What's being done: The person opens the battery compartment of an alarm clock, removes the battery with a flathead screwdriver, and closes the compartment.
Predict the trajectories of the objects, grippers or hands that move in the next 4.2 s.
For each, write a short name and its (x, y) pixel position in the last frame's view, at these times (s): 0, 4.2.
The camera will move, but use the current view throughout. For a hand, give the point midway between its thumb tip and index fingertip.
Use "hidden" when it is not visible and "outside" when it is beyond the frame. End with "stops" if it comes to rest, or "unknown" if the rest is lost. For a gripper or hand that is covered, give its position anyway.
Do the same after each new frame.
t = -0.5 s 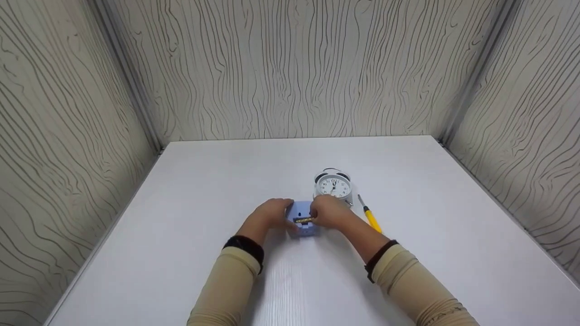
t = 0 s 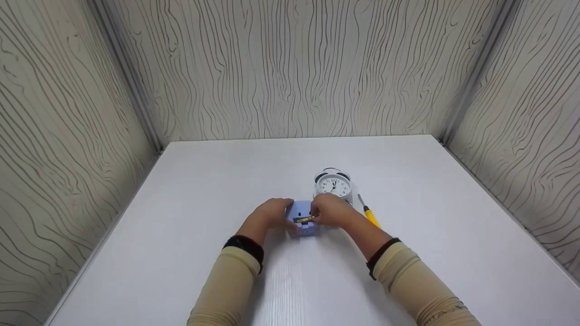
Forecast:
gold and black battery: (304, 219) (376, 207)

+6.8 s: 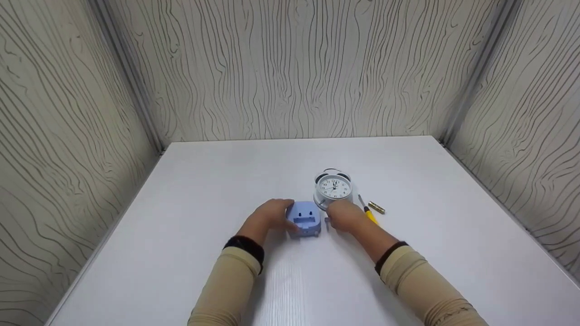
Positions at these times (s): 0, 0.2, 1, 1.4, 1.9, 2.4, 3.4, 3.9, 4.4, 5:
blue battery cover: (327, 222) (327, 222) (322, 209) (310, 210) (298, 219) stops
right hand: (339, 228) (338, 227) (331, 217) (319, 216) (309, 224) (307, 225) (307, 227) (310, 230) stops

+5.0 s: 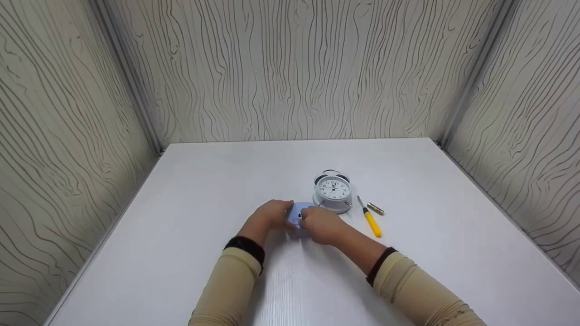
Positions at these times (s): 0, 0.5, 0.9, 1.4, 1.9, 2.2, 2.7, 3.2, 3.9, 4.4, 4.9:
left hand: (302, 222) (302, 222) (302, 222) (301, 223) (301, 222) (301, 222) (301, 222) (301, 222) (300, 224) (300, 223) (318, 221)
right hand: (311, 235) (311, 236) (311, 235) (312, 231) (311, 231) (312, 231) (313, 230) (312, 231) (313, 234) (312, 231) (323, 213)

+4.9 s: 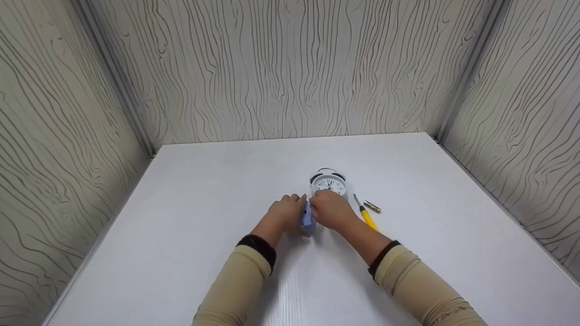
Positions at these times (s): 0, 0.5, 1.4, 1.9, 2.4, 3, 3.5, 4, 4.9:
small blue square alarm clock: (307, 217) (305, 214) (301, 191) (302, 195) (301, 209) (299, 220) (300, 224) (288, 216) (266, 199)
left hand: (314, 221) (313, 218) (309, 195) (305, 200) (302, 216) (301, 227) (301, 231) (289, 222) (273, 207)
right hand: (319, 214) (324, 215) (310, 201) (310, 204) (308, 216) (305, 227) (305, 230) (296, 224) (285, 211)

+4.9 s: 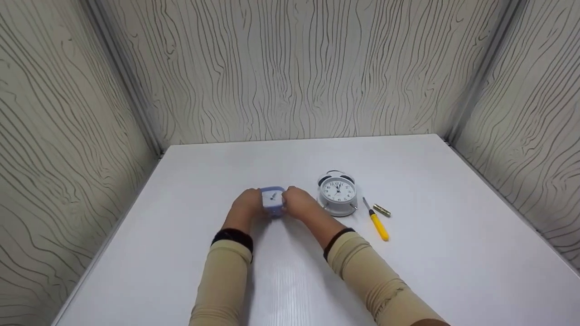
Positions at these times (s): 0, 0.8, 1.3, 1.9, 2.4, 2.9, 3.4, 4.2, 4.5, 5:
white twin-bell alarm clock: (337, 194) (337, 194) (336, 195) (338, 194) (338, 194) (338, 195) (334, 202) (328, 219) stops
left hand: (280, 210) (291, 201) (322, 204) (330, 207) (329, 204) (329, 206) (325, 217) (317, 234) stops
right hand: (292, 214) (304, 198) (351, 187) (350, 200) (347, 202) (346, 204) (342, 211) (339, 227) (338, 229) (330, 223)

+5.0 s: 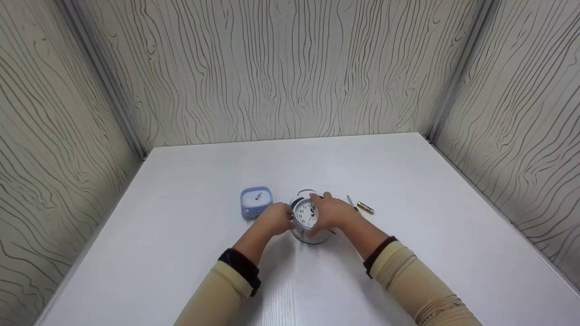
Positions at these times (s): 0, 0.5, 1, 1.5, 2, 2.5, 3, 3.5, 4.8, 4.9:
white twin-bell alarm clock: (310, 217) (309, 217) (310, 216) (312, 214) (310, 202) (304, 194) (305, 192) (303, 193) (307, 209) (307, 211)
left hand: (301, 231) (301, 231) (303, 231) (305, 222) (304, 207) (313, 207) (307, 200) (307, 198) (316, 213) (317, 215)
right hand: (315, 222) (311, 223) (315, 221) (318, 218) (320, 205) (316, 197) (316, 195) (314, 197) (323, 212) (325, 213)

